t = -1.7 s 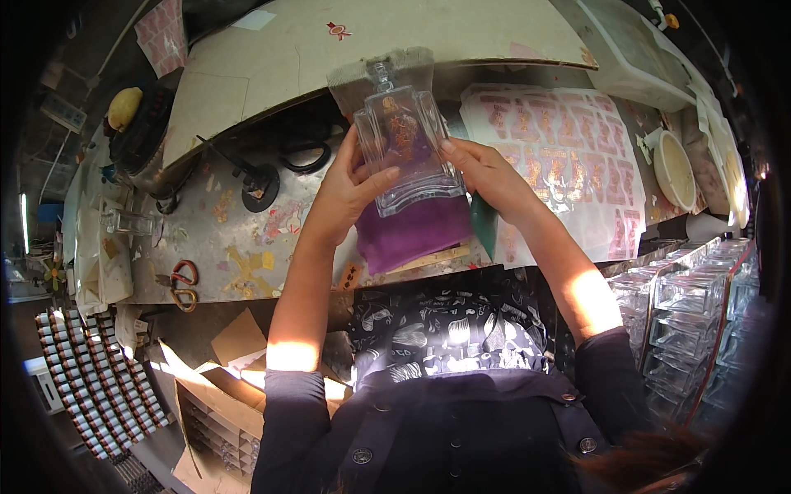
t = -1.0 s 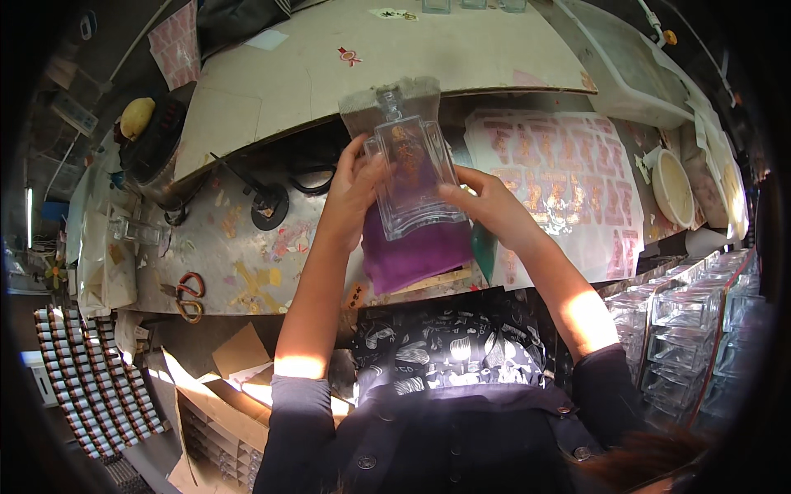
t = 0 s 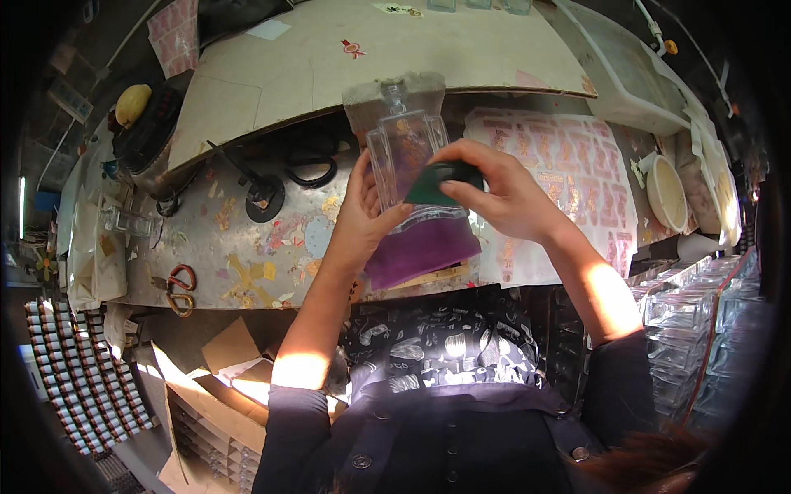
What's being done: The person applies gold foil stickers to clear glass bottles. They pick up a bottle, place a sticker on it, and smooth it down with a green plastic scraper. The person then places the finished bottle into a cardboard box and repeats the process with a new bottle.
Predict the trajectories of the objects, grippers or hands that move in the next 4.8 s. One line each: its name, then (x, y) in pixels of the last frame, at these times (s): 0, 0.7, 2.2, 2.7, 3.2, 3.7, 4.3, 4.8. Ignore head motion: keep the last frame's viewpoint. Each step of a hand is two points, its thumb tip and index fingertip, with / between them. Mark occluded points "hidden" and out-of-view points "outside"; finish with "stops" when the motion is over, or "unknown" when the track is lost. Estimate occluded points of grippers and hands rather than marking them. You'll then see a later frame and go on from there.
clear glass bottle: (409, 158) (413, 163) (413, 29) hidden hidden hidden outside outside
clear glass bottle: hidden hidden hidden hidden hidden (201, 456) (293, 283) (418, 162)
green plastic scraper: (441, 184) (438, 199) (487, 10) hidden hidden hidden (443, 291) (513, 216)
left hand: (413, 206)/(374, 152) (355, 169)/(377, 153) (273, 246)/(271, 175) (164, 444)/(163, 440) (220, 442)/(214, 449) (185, 455)/(181, 458) (218, 304)/(197, 255) (351, 129)/(385, 126)
right hand: (450, 184)/(443, 164) (461, 221)/(447, 211) outside unknown

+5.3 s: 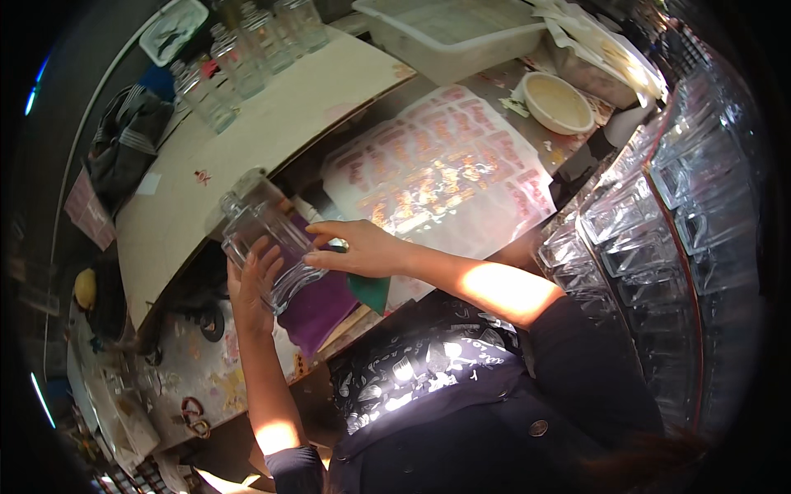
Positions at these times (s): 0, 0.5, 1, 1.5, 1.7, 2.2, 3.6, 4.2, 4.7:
green plastic scraper: (370, 290) (526, 284) (536, 284) (540, 93) (551, 103) (529, 199) (334, 295) (355, 324) (376, 280)
gold foil sticker: hidden hidden hidden hidden hidden hidden (244, 259) (267, 251) (261, 247)
left hand: (250, 254)/(244, 235) (247, 255)/(243, 237) (249, 251)/(245, 232) (254, 261)/(243, 242) (253, 267)/(241, 247) (251, 255)/(247, 236) (247, 246)/(251, 231) (256, 225)/(247, 223) (279, 281)/(247, 243)
right hand: (314, 258)/(320, 237) (529, 247)/(524, 213) (528, 244)/(522, 224) (550, 70)/(555, 78) (545, 81)/(539, 88) (507, 149)/(499, 157) (282, 262)/(270, 244) (302, 287)/(295, 265) (302, 259)/(315, 244)

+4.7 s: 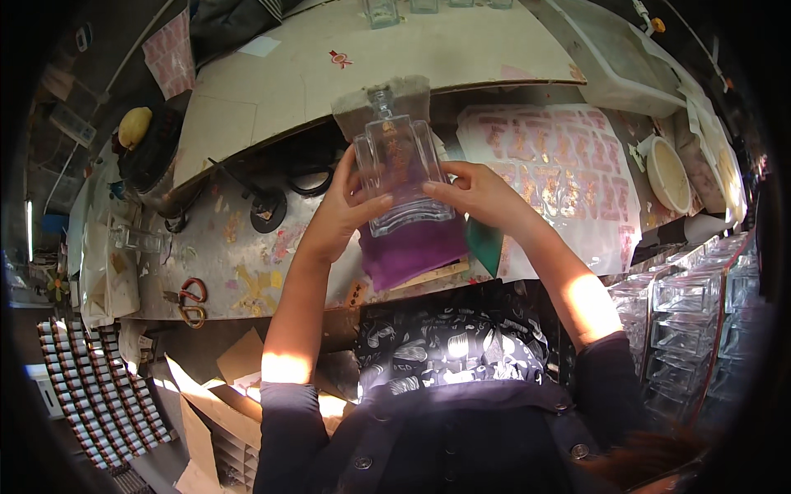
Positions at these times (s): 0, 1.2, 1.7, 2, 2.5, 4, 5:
clear glass bottle: (400, 168) (400, 168) (402, 169) (403, 169) (402, 169) (395, 167) (515, 4)
green plastic scraper: (484, 245) (481, 248) (485, 244) (480, 249) (501, 193) (409, 228) (554, 0)
gold foil sticker: (398, 156) (395, 150) (397, 154) (398, 154) (397, 155) (394, 159) (514, 0)
left hand: (392, 199)/(360, 147) (393, 153)/(369, 132) (370, 175)/(362, 153) (375, 183)/(363, 154) (381, 192)/(365, 157) (309, 173)/(329, 159) (240, 211)/(243, 154)
right hand: (427, 189)/(433, 182) (426, 189)/(431, 185) (436, 173)/(436, 190) (423, 192)/(438, 187) (498, 145)/(467, 179) (428, 228)/(414, 213) outside

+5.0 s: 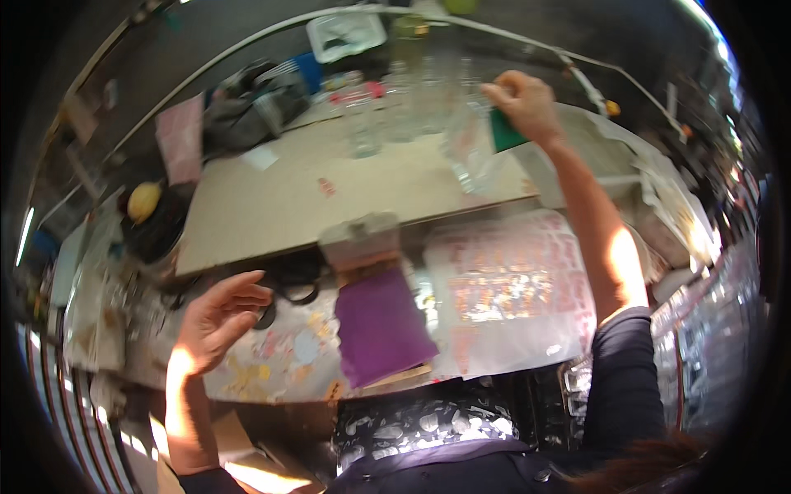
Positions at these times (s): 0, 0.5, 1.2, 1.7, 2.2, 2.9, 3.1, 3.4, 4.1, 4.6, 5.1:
clear glass bottle: (471, 140) hidden hidden (485, 128) stops
clear glass bottle: hidden hidden outside (240, 387) (362, 294) (376, 288) (369, 289) (362, 291) (362, 300) (368, 293) (370, 292)
green plastic scraper: (504, 130) (475, 167) (433, 219) (341, 352) (441, 321) (529, 360) (537, 387) (532, 334) (613, 243) (535, 355) (539, 379)

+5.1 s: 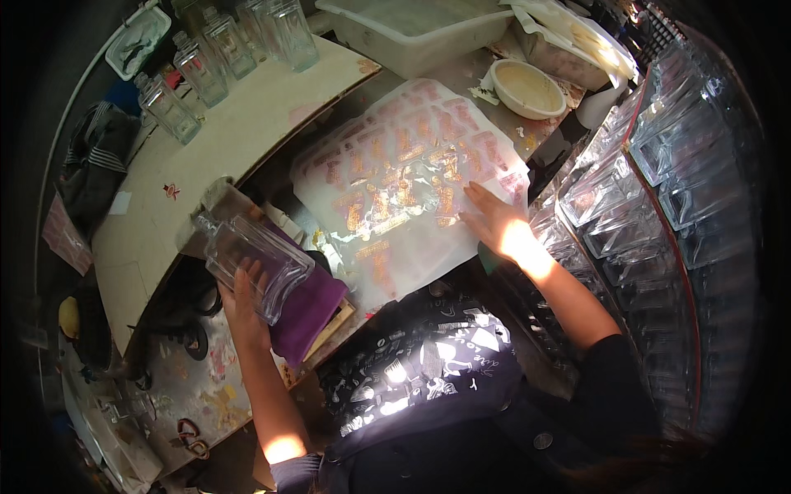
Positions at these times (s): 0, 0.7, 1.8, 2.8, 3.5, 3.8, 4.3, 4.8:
clear glass bottle: (256, 262) (242, 251) (242, 251) (242, 251) (242, 251) (250, 265) stops
green plastic scraper: (488, 258) (455, 123) (462, 114) (484, 212) (488, 247) (490, 263) (323, 276) (342, 281)
white sheet of gold stickers: (408, 191) (400, 190) (400, 188) (391, 193) (387, 194) (377, 195) stops
left hand: (234, 269)/(228, 256) (317, 175)/(311, 165) (321, 176)/(302, 159) (313, 184)/(302, 173) (176, 294)/(162, 271) (207, 283)/(211, 262) (226, 266)/(229, 248) (236, 245)/(220, 240)
right hand: (467, 216)/(470, 191) (455, 95)/(453, 89) (444, 94)/(445, 93) (480, 166)/(475, 156) (473, 235)/(460, 197) (486, 215)/(479, 207) (275, 253)/(247, 252) (304, 285)/(279, 290)

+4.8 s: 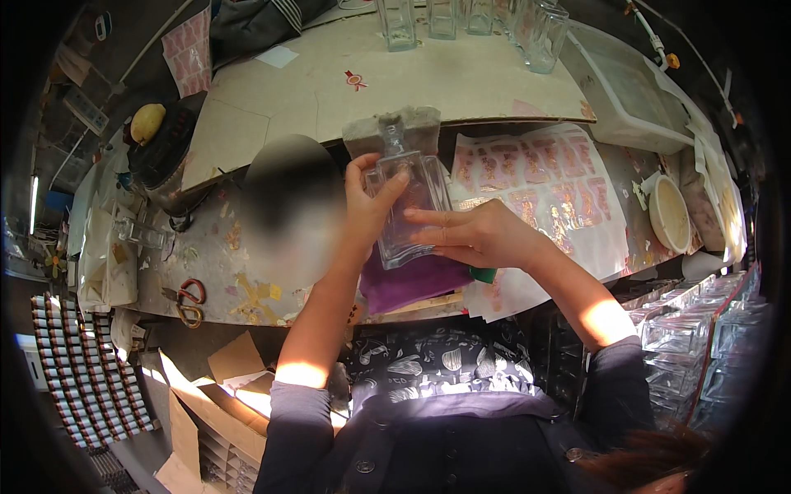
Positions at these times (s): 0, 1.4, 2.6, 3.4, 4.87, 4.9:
green plastic scraper: (483, 273) (488, 273) (488, 273) (504, 209) (385, 120) (384, 119)
left hand: (403, 174)/(379, 157) (384, 220)/(372, 188) (398, 233)/(371, 187) (392, 229)/(376, 189) (348, 176)/(377, 171) (351, 173)/(380, 169)
right hand: (444, 252)/(423, 242) (440, 221)/(446, 208) (439, 227)/(447, 207) (514, 175)/(495, 181) (405, 160)/(393, 143) (406, 152)/(394, 135)

